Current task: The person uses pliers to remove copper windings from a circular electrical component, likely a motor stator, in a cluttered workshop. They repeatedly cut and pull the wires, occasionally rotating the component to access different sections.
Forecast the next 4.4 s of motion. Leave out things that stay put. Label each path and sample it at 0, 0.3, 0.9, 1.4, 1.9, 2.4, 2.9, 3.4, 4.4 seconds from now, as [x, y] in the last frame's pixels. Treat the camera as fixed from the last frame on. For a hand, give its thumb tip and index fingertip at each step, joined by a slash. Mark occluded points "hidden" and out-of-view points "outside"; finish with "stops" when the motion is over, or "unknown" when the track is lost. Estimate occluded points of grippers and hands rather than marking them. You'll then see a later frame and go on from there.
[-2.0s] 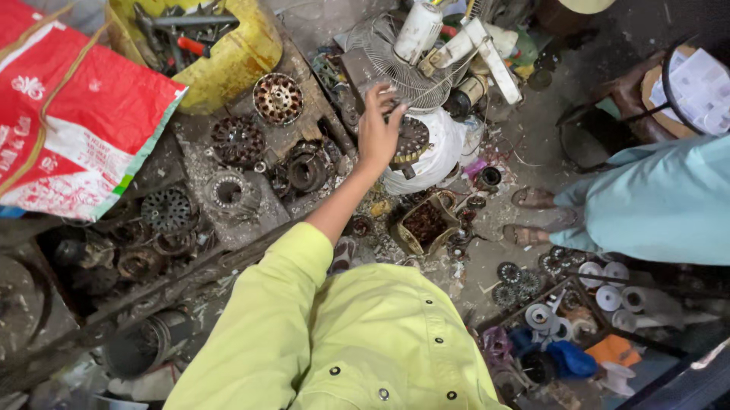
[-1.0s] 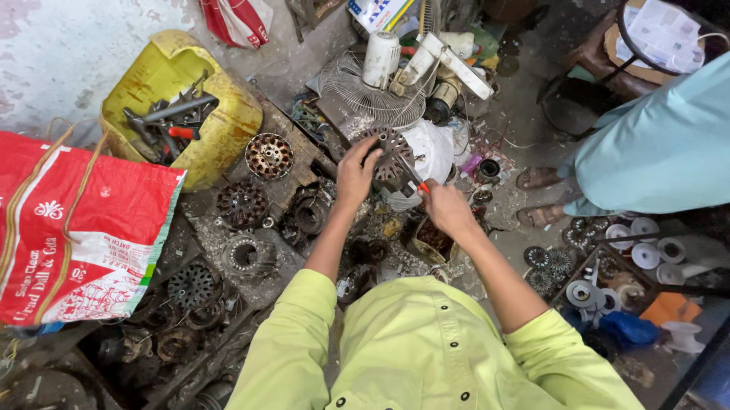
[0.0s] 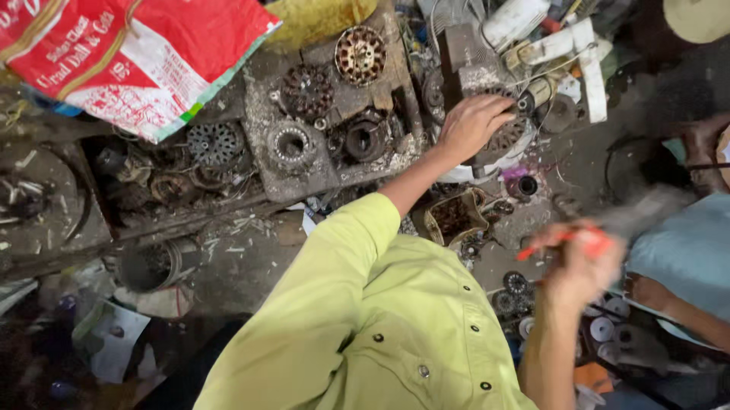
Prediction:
red-handled pliers: [593, 237] [531, 151] [506, 256] [491, 320] [483, 356] [478, 341] [474, 328] [482, 333] [494, 190]
round stator with narrow radial slots: [497, 122] [486, 128] [394, 148] [401, 142] [424, 140] stops
round stator with dark copper windings: [308, 91] [308, 91] [308, 91] [308, 91] [333, 108] [377, 23] [516, 116] [528, 123] [515, 144]
left hand: [513, 120]/[510, 102] [501, 120]/[492, 106] [397, 154]/[389, 145] [389, 141]/[388, 128] [323, 102]/[318, 96] [349, 29]/[335, 15] [473, 113]/[471, 104] [511, 80]/[498, 64] [511, 114]/[505, 107]
right hand: [590, 227]/[583, 229] [542, 172]/[531, 161] [511, 317]/[502, 317] [487, 296]/[475, 297] [489, 329]/[473, 328] [463, 338]/[452, 339] [479, 314]/[470, 310] [483, 314]/[472, 315] [500, 209]/[503, 203]

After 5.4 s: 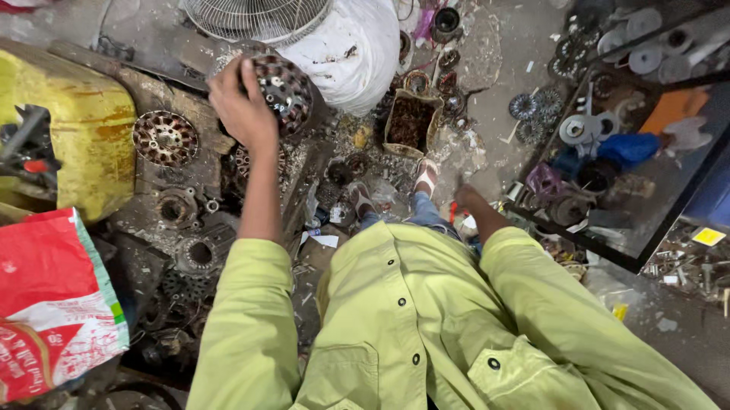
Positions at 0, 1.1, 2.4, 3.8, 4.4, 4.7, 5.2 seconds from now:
red-handled pliers: [457, 200] [342, 142] [344, 140] hidden [358, 153] [328, 128] [333, 145]
round stator with dark copper windings: [277, 95] [294, 110] [291, 122] [292, 109] [284, 118] [273, 110] [295, 118]
left hand: [250, 69]/[243, 68] [275, 68]/[264, 75] [281, 81]/[274, 78] [276, 69]/[268, 71] [283, 74]/[276, 70] [278, 69]/[274, 69] [285, 75]/[279, 75]
right hand: [444, 200]/[446, 196] [337, 147]/[332, 145] [364, 157]/[365, 155] [447, 189]/[446, 182] [364, 161]/[369, 152] [345, 148]/[347, 144] [344, 154]/[342, 145]

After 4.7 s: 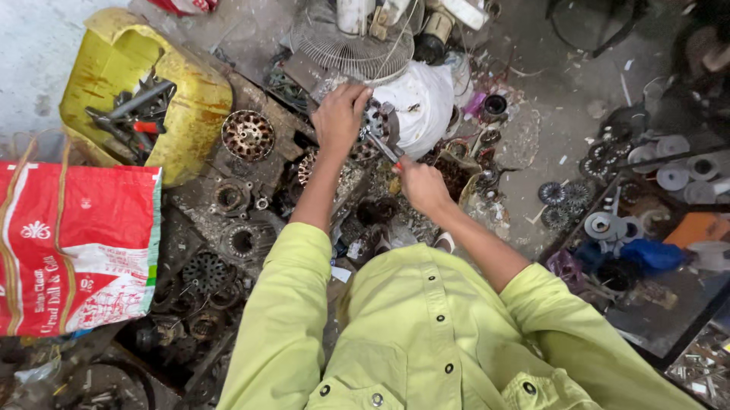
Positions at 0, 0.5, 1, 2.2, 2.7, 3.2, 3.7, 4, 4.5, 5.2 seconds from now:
red-handled pliers: [392, 159] [391, 176] [506, 266] [395, 171] [494, 262] [421, 193] [393, 180] [433, 205] [487, 233] [404, 190]
round stator with dark copper windings: [362, 130] [374, 142] [363, 129] [376, 134] [361, 129] [372, 145] [368, 147] [379, 141] [371, 139] [377, 143]
left hand: [372, 100]/[367, 100] [376, 106]/[369, 105] [360, 93]/[350, 93] [376, 111]/[364, 109] [354, 98]/[347, 97] [376, 112]/[370, 107] [370, 111]/[363, 107] [377, 106]/[370, 104] [363, 107]/[353, 101] [384, 112]/[377, 109]
right hand: [402, 180]/[404, 177] [399, 186]/[399, 178] [501, 263]/[499, 262] [398, 172]/[394, 161] [494, 256]/[494, 254] [425, 204]/[428, 200] [390, 177]/[387, 180] [438, 208]/[436, 197] [481, 226]/[478, 228] [400, 196]/[394, 197]

